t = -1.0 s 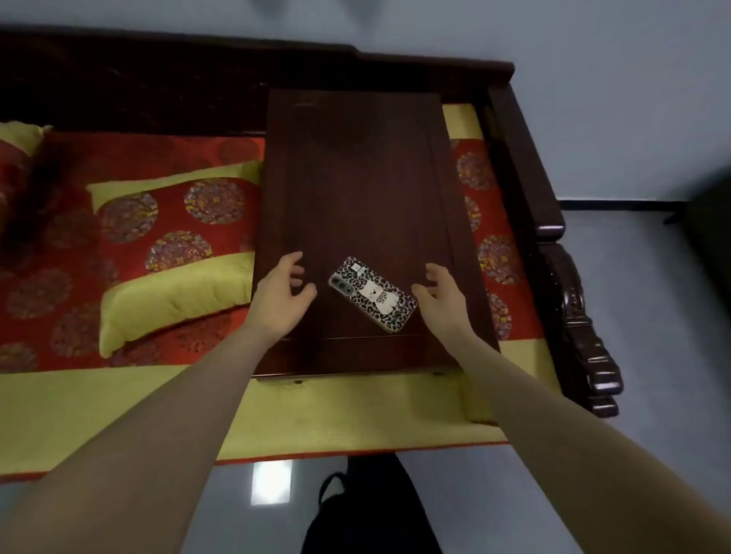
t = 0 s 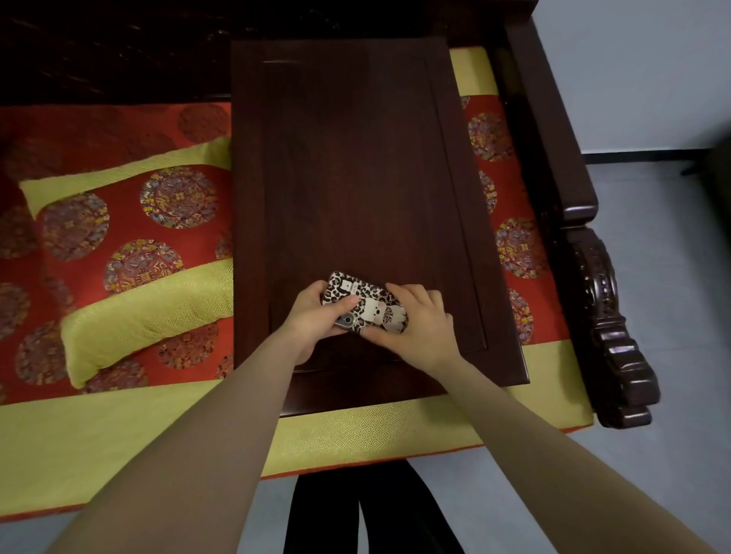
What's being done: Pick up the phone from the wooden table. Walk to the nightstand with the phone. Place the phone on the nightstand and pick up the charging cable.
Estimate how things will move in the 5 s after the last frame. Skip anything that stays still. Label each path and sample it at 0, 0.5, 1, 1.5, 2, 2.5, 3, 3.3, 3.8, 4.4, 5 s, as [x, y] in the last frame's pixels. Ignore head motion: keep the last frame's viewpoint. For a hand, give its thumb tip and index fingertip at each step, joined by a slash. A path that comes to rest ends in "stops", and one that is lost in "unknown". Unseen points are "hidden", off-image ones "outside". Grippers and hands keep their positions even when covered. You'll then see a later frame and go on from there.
phone in leopard-print case: [365, 304] [310, 308] outside outside hidden hidden hidden hidden outside outside outside
left hand: [358, 298]/[349, 291] [295, 303]/[290, 285] outside outside unknown
right hand: [363, 326]/[388, 286] [335, 340]/[324, 268] outside outside unknown

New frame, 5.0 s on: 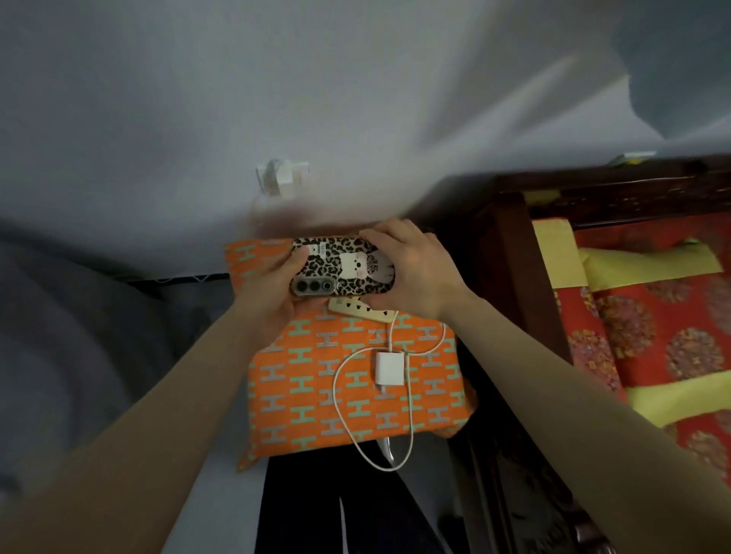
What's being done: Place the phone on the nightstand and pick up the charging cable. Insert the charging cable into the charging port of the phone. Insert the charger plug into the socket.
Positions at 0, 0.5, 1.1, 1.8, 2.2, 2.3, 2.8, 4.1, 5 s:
phone in leopard-print case: [342, 266] [341, 288] [325, 309] [325, 316] [324, 320] [325, 321] [322, 326] [315, 352] [315, 352]
white charger with cable: [389, 368] [389, 368] [389, 368] [385, 345] [381, 349] [381, 350] [376, 353] [384, 292] [370, 296]
left hand: [308, 250]/[314, 249] [328, 289]/[324, 282] [312, 311]/[312, 303] [308, 315]/[313, 306] [306, 317]/[312, 306] [307, 318]/[313, 307] [305, 326]/[309, 312] [346, 317]/[346, 279] [342, 309]/[342, 296]
right hand: [359, 299]/[364, 231] [357, 300]/[366, 262] [401, 355]/[405, 357] [382, 319]/[377, 309] [377, 321]/[372, 308] [378, 323]/[371, 311] [377, 325]/[371, 319] [374, 292]/[393, 281] [357, 298]/[369, 281]

